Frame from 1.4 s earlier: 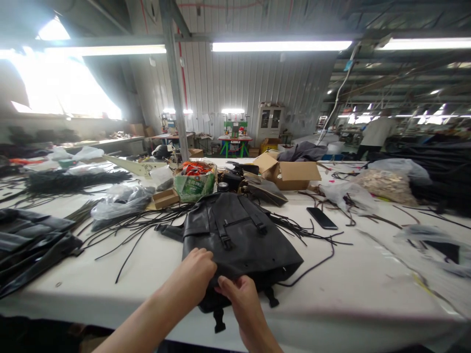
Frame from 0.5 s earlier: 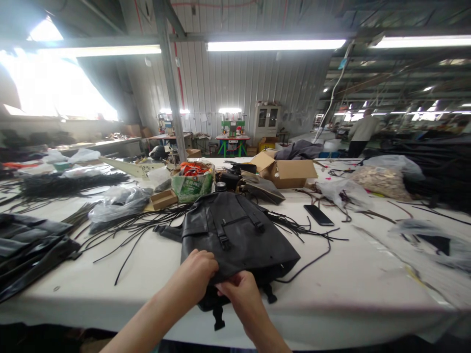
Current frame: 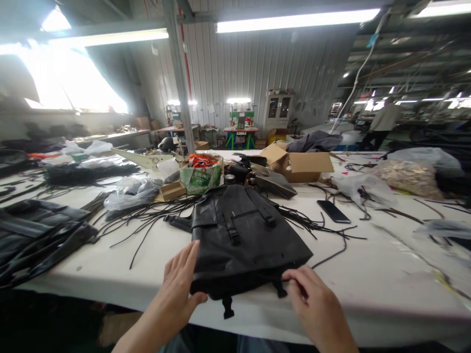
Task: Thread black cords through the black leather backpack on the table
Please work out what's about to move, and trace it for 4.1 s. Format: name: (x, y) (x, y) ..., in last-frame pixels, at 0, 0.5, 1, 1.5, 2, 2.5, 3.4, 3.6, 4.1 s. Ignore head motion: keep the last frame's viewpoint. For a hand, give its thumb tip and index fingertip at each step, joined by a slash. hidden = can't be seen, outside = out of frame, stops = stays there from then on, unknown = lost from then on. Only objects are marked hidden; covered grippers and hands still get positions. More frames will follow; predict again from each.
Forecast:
black cord: (318, 264) (319, 275) (325, 279) (325, 268) (318, 275) (311, 289) (253, 319) (252, 322) (251, 318)
left hand: (196, 286)/(198, 242) (192, 279)/(193, 246) (193, 286)/(205, 271) (188, 287)/(200, 272) (221, 275)/(238, 260) (243, 263)/(249, 262) (243, 254)/(247, 256) (244, 255)/(248, 258) (243, 259)/(249, 260)
right hand: (290, 281)/(284, 279) (340, 283)/(341, 278) (351, 284)/(353, 279) (345, 276)/(347, 272) (356, 274)/(358, 270) (343, 273)/(339, 267) (262, 264)/(257, 269) stops

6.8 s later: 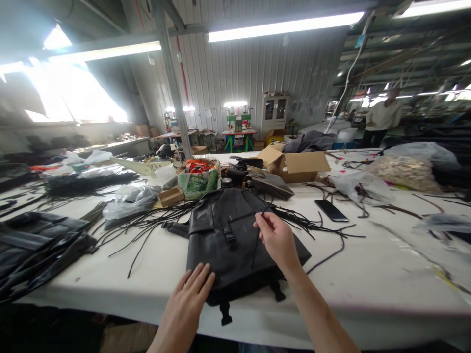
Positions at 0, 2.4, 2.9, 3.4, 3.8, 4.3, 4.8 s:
black leather backpack: (239, 243) (239, 233) stops
black cord: (256, 247) hidden (302, 304) (283, 304) (271, 304) (270, 297) (272, 297)

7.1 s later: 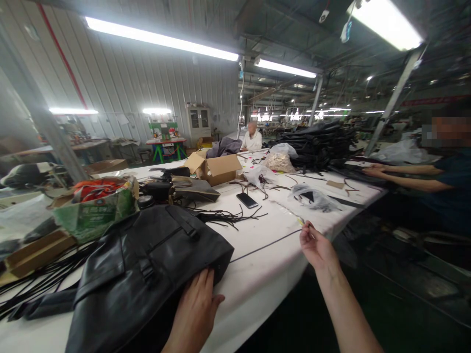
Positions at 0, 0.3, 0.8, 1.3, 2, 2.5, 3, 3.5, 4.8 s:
black leather backpack: (147, 275) (148, 274) (148, 275) (153, 270) (150, 271) (147, 280) (146, 284) (144, 282) (147, 284)
black cord: (266, 245) (263, 240) (242, 254) (236, 260) (236, 258) (231, 248) (206, 287) outside (210, 282)
left hand: (214, 293)/(212, 271) (217, 291)/(215, 271) (226, 289)/(223, 271) (232, 287)/(224, 267) (221, 259)/(225, 258) (217, 259)/(222, 257) (186, 319)/(191, 304) (165, 341)/(166, 316) (192, 270)/(198, 276)
right hand: (304, 228)/(307, 224) (295, 216)/(298, 217) (243, 230)/(238, 230) (235, 239)/(231, 244) (235, 254)/(221, 244) (236, 247)/(224, 232) (215, 286)/(199, 278) outside/(186, 348) (211, 264)/(209, 268)

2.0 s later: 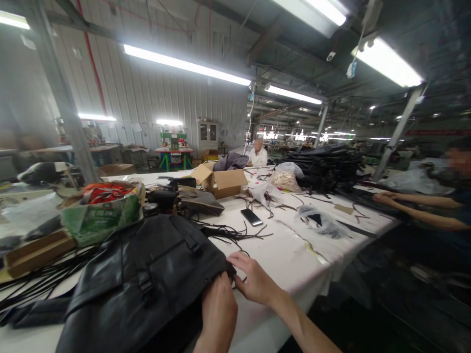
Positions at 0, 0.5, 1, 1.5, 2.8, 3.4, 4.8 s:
black leather backpack: (147, 284) (143, 294) (143, 299) (141, 296) (144, 299) (145, 298) (136, 304)
black cord: (239, 278) (234, 266) (207, 310) outside (210, 304) (210, 301) (190, 242)
left hand: (222, 278)/(226, 277) (219, 278)/(224, 276) (183, 346)/(190, 328) outside/(162, 340) (193, 288)/(197, 295) (193, 286)/(198, 295) (188, 228)/(192, 234)
right hand: (237, 274)/(224, 260) (239, 266)/(228, 248) (217, 310)/(201, 298) outside (213, 282)/(210, 287) (211, 281)/(208, 287) unknown

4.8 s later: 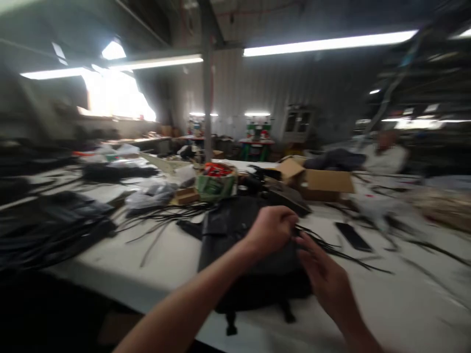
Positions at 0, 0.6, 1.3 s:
black cord: (296, 233) (298, 259) (261, 229)
left hand: (297, 221)/(297, 226) (245, 249)/(243, 240) (233, 305)/(239, 291)

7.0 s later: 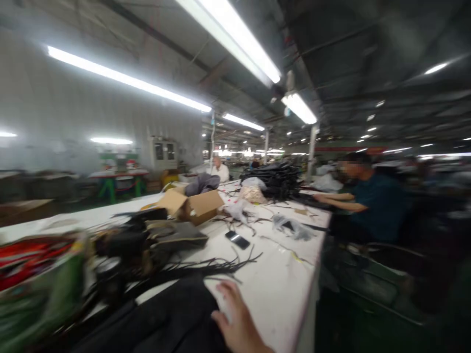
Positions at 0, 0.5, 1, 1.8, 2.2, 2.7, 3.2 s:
black cord: hidden hidden outside outside outside outside (185, 303)
right hand: (216, 313)/(215, 288) outside unknown

